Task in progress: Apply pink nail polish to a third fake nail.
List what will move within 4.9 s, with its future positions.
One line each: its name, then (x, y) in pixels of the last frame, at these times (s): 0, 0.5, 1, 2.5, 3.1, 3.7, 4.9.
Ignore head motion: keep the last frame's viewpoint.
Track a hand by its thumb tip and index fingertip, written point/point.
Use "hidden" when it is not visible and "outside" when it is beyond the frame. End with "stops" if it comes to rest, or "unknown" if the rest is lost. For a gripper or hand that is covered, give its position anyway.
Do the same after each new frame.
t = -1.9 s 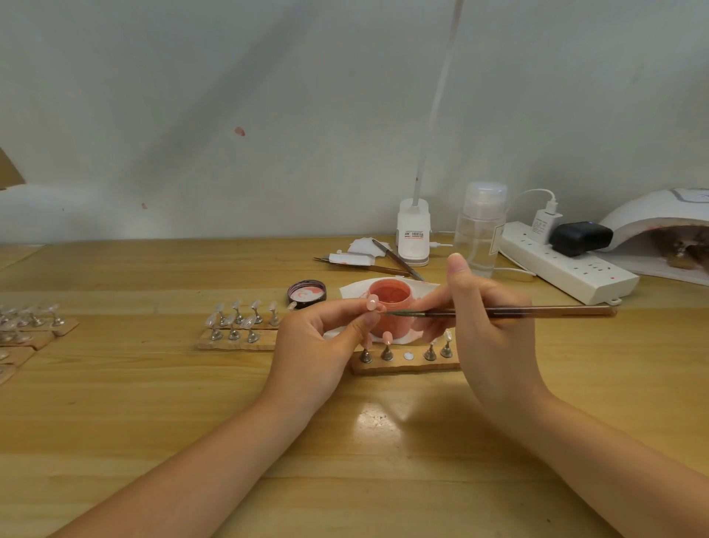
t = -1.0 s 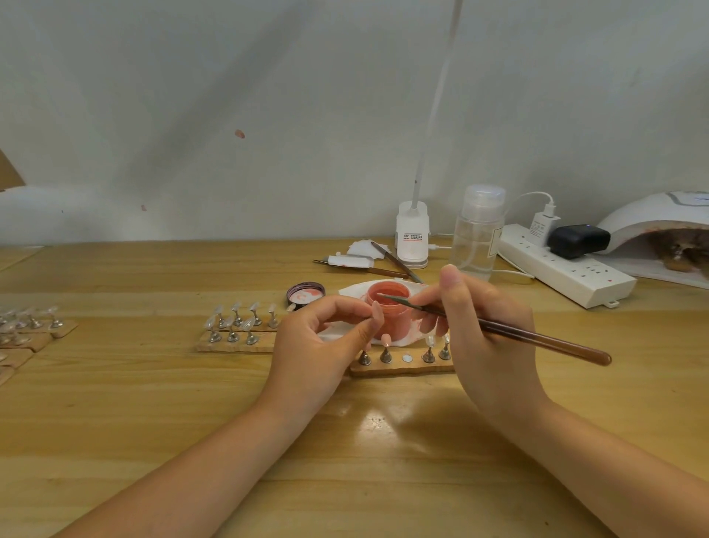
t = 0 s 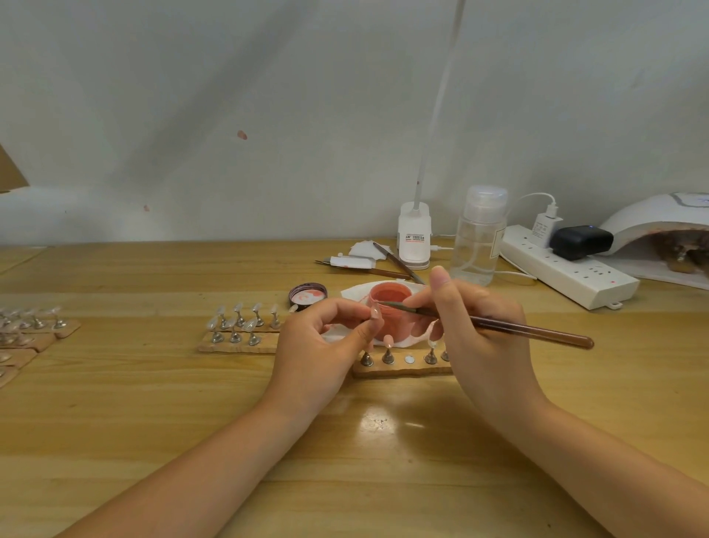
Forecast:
brown-handled nail brush: (485, 323) (504, 320) (494, 321) (497, 323) (498, 324) (505, 325) (509, 327)
right hand: (434, 273)/(398, 303) (454, 267)/(409, 309) (443, 269)/(404, 304) (449, 271)/(409, 302) (450, 272)/(409, 305) (451, 271)/(413, 308) (439, 269)/(412, 312)

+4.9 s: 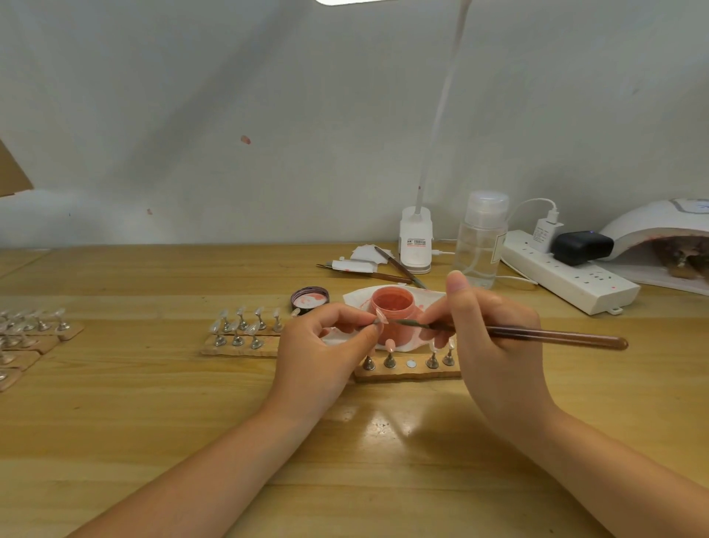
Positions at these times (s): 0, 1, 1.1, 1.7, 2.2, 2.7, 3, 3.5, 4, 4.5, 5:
brown-handled nail brush: (511, 333) (499, 325) (495, 327) (494, 324) (507, 327) (537, 309) (518, 324) (458, 337) (472, 328) (466, 338) (466, 337)
fake nail on metal stand: (377, 322) (376, 322) (376, 322) (374, 320) (373, 318) (380, 318) (383, 320) (392, 327) (411, 322) (413, 348) (412, 360)
left hand: (379, 325)/(384, 321) (389, 323)/(386, 320) (391, 323)/(385, 321) (386, 323)/(383, 322) (387, 321)/(381, 319) (386, 325)/(393, 317) (392, 328)/(401, 323) (402, 336)/(412, 320) (409, 346)/(413, 315) (415, 372)/(393, 329) (409, 376)/(392, 333)
right hand: (441, 274)/(415, 317) (448, 269)/(410, 308) (447, 278)/(407, 313) (449, 272)/(409, 308) (466, 273)/(418, 324) (522, 246)/(445, 295) (489, 272)/(435, 288) (385, 340)/(403, 303) (400, 320)/(420, 298) (403, 347)/(415, 321) (407, 356)/(416, 321)

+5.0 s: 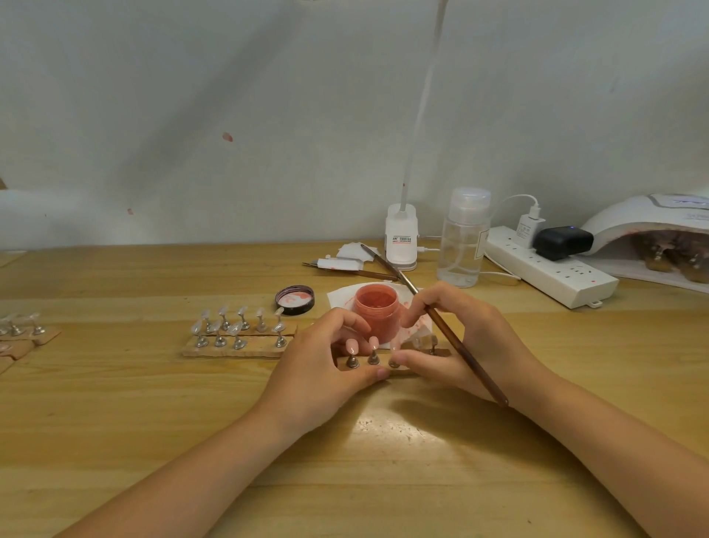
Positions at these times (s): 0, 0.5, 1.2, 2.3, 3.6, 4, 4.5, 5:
brown-handled nail brush: (448, 333) (458, 332) (472, 321) (496, 286) (449, 249) (471, 239) (471, 250) (468, 294)
fake nail on metal stand: (417, 345) (415, 352) (417, 320) (364, 316) stops
left hand: (392, 372)/(374, 331) (389, 369)/(374, 336) (388, 367)/(377, 340) (373, 330)/(376, 320) (373, 326)/(377, 315) (371, 327)/(377, 316) (372, 327)/(378, 313) (366, 325)/(376, 312)
right hand: (389, 353)/(399, 318) (406, 345)/(413, 325) (409, 311)/(424, 296) (462, 250)/(422, 248) (412, 230)/(428, 252) (435, 219)/(444, 239) (435, 224)/(449, 254) (421, 262)/(410, 252)

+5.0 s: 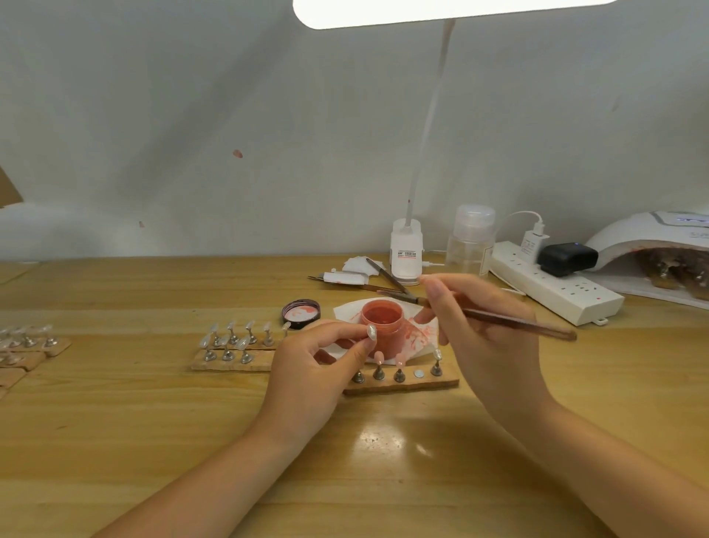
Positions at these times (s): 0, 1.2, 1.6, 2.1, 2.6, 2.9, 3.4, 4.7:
brown-handled nail brush: (474, 314) (486, 373) (497, 363) (483, 359) (498, 360) (497, 361) (477, 357) (485, 359)
right hand: (427, 283)/(416, 272) (432, 316)/(404, 355) (451, 306)/(416, 350) (443, 300)/(406, 339) (455, 297)/(417, 347) (451, 298)/(414, 347) (438, 306)/(402, 337) (434, 301)/(406, 337)

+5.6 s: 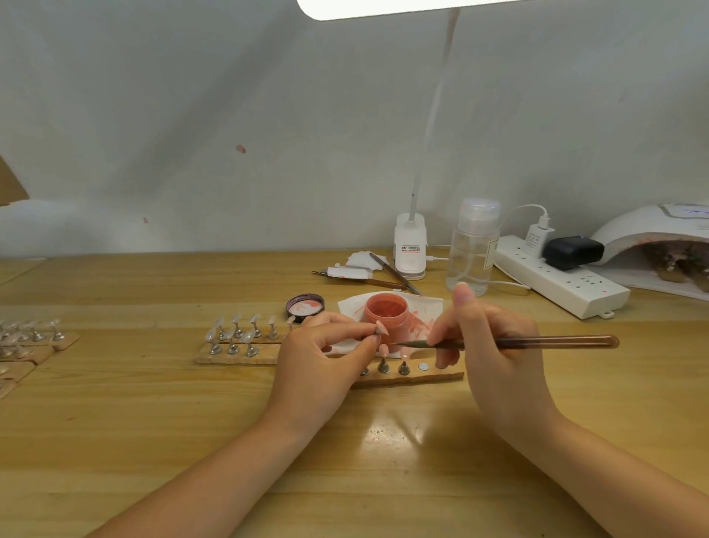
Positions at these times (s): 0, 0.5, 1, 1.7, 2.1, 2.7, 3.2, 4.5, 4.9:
brown-handled nail brush: (506, 343) (518, 343) (502, 357) (504, 359) (506, 352) (491, 345) (486, 348) (503, 350) (490, 349)
left hand: (381, 336)/(393, 327) (382, 334)/(389, 322) (385, 332)/(383, 326) (381, 335)/(382, 329) (381, 332)/(380, 326) (387, 333)/(377, 327) (386, 337)/(375, 329) stops
right hand: (452, 284)/(423, 338) (478, 284)/(435, 337) (468, 293)/(424, 324) (458, 300)/(415, 348) (467, 294)/(422, 347) (457, 280)/(413, 326) (453, 293)/(406, 337) (463, 291)/(415, 336) (455, 285)/(411, 333)

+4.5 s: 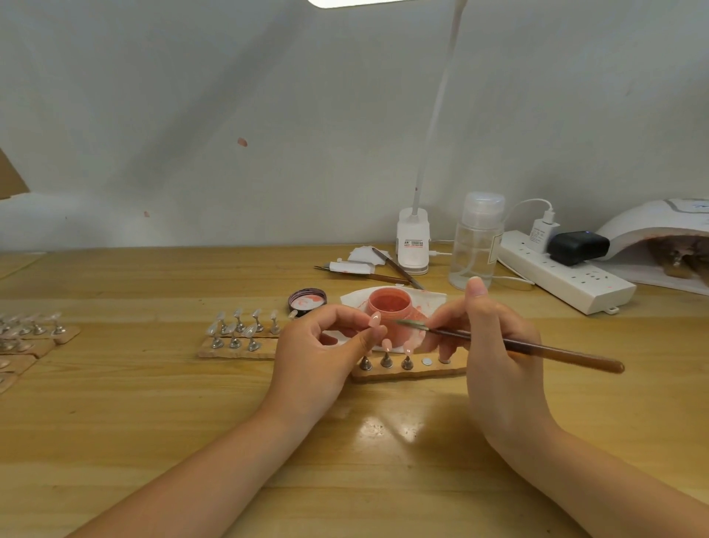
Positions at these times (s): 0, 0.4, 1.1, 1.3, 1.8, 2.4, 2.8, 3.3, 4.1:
brown-handled nail brush: (510, 345) (497, 343) (491, 345) (513, 347) (528, 331) (457, 351) (502, 324) (485, 341) (499, 345)
fake nail on metal stand: (373, 323) (374, 324) (376, 325) (375, 326) (380, 324) (396, 334) (436, 315) (430, 350) (428, 355)
left hand: (390, 328)/(380, 324) (389, 326)/(381, 329) (382, 328)/(380, 330) (382, 328)/(381, 331) (392, 331)/(398, 323) (405, 344)/(417, 330) (414, 355)/(399, 316) (408, 370)/(385, 326) (402, 372)/(386, 334)
right hand: (469, 284)/(420, 331) (461, 279)/(416, 327) (450, 287)/(413, 330) (464, 285)/(423, 344) (484, 270)/(441, 301) (385, 342)/(392, 315) (423, 311)/(438, 289) (421, 345)/(428, 323) (435, 347)/(439, 323)

